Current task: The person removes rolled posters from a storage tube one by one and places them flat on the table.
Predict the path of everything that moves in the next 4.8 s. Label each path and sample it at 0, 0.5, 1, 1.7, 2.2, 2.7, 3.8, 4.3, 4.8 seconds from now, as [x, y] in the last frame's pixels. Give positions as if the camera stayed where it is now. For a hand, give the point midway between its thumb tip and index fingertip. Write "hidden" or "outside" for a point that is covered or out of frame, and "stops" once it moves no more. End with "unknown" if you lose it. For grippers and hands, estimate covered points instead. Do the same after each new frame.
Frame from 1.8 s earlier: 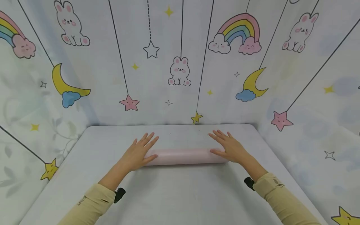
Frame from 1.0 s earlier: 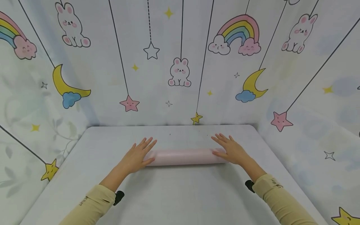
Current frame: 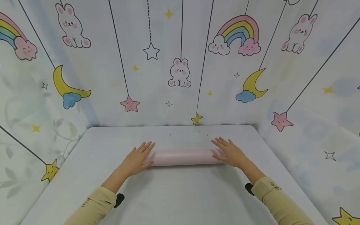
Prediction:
left hand: [154, 153] [154, 155] [154, 156] [153, 157] [153, 158] stops

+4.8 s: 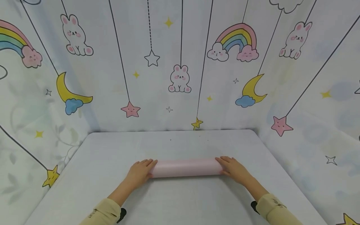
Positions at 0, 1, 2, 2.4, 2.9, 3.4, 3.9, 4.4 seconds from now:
right hand: [220, 166] [223, 169] [216, 169] [209, 169] [200, 170] [192, 171] [188, 171] [188, 171]

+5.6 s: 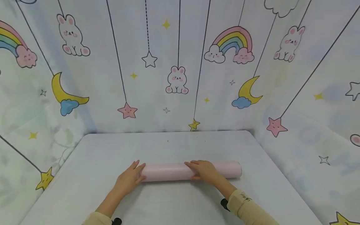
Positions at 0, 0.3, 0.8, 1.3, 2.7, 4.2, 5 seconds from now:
pink storage tube: [190, 171] [191, 172] [192, 172] [192, 172] [201, 173] [218, 172] [217, 172]
white-backed poster: hidden hidden hidden hidden [169, 174] [160, 174] [160, 174]
left hand: [146, 172] [143, 171] [142, 172] [140, 173] [137, 173] [129, 174] [128, 172]
right hand: [189, 172] [190, 173] [191, 173] [191, 173] [200, 174] [216, 172] [216, 172]

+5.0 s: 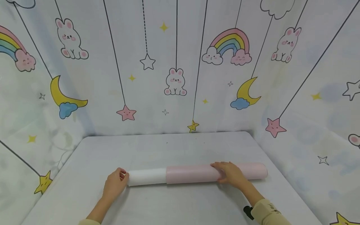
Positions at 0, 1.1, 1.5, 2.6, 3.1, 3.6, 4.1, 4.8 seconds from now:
pink storage tube: [217, 173] [217, 173] [217, 174] [223, 174] [227, 173] [228, 170] [229, 163] [232, 156]
white-backed poster: [159, 176] [157, 177] [157, 177] [143, 180] [140, 181] [141, 183] [143, 185] [144, 187]
left hand: [127, 175] [161, 175] [162, 177] [148, 181] [146, 183] [149, 185] [150, 187] [151, 188]
right hand: [216, 174] [216, 174] [216, 174] [222, 174] [227, 173] [226, 170] [226, 163] [228, 154]

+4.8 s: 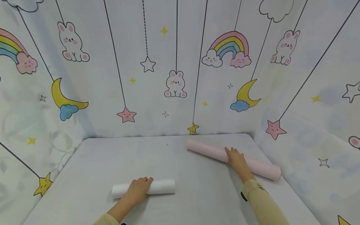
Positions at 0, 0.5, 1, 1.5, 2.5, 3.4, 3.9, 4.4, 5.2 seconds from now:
pink storage tube: [232, 158] [235, 155] [238, 155] [237, 155] [238, 152] stops
white-backed poster: [143, 189] [144, 188] [143, 189] [144, 190] [145, 191] [154, 196] [166, 192] [171, 188] [174, 180]
left hand: [151, 191] [151, 191] [151, 191] [151, 189] [150, 190] [160, 189] [167, 185] [170, 180] [173, 173]
right hand: [228, 156] [232, 152] [237, 151] [235, 153] [229, 152] [213, 158] [201, 163] [190, 172] [176, 190]

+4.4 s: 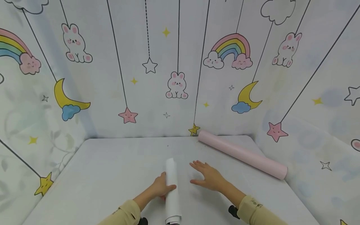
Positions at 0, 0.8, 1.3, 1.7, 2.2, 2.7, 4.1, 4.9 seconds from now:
white-backed poster: [172, 189] [175, 181] [177, 181] [176, 181] [175, 181] [174, 181] [169, 182] [167, 183]
left hand: [171, 181] [174, 174] [177, 170] [178, 173] [177, 173] [175, 172] [165, 179] [160, 190]
right hand: [191, 173] [176, 191] [178, 194] [177, 193] [176, 194] [173, 193] [167, 192] [167, 193]

